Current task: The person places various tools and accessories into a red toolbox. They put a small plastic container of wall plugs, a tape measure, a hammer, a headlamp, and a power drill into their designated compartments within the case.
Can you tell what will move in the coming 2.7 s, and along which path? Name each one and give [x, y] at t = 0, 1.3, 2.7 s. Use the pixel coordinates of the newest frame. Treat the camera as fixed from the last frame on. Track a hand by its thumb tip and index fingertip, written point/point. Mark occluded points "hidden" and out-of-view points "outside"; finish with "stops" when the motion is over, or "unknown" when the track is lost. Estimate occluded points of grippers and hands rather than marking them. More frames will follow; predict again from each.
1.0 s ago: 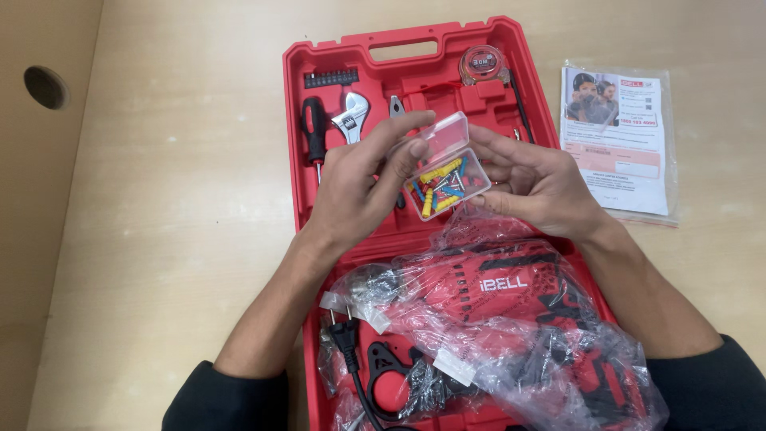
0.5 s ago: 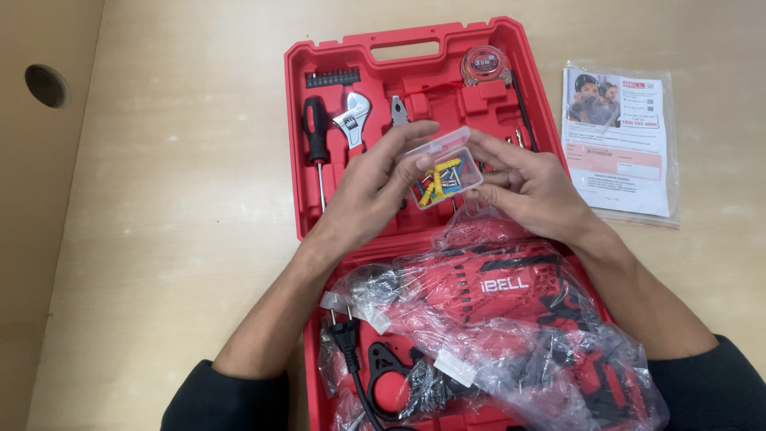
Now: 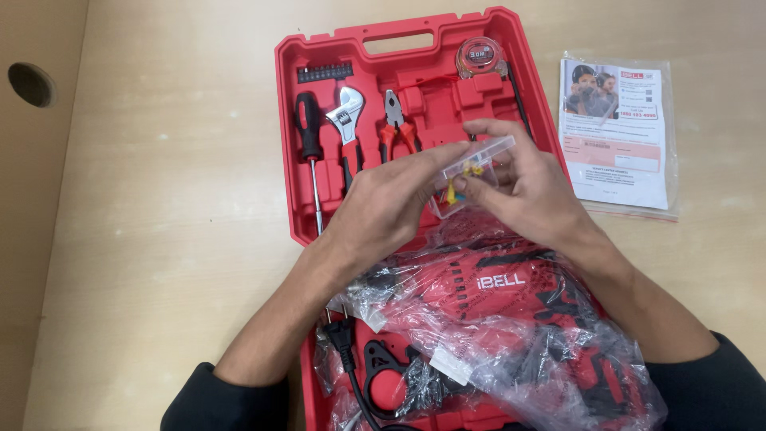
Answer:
left hand: [432, 179]/[462, 136] [422, 156]/[440, 124] [423, 162]/[441, 132]
right hand: [463, 185]/[474, 128] [446, 232]/[442, 191] [468, 182]/[474, 159]

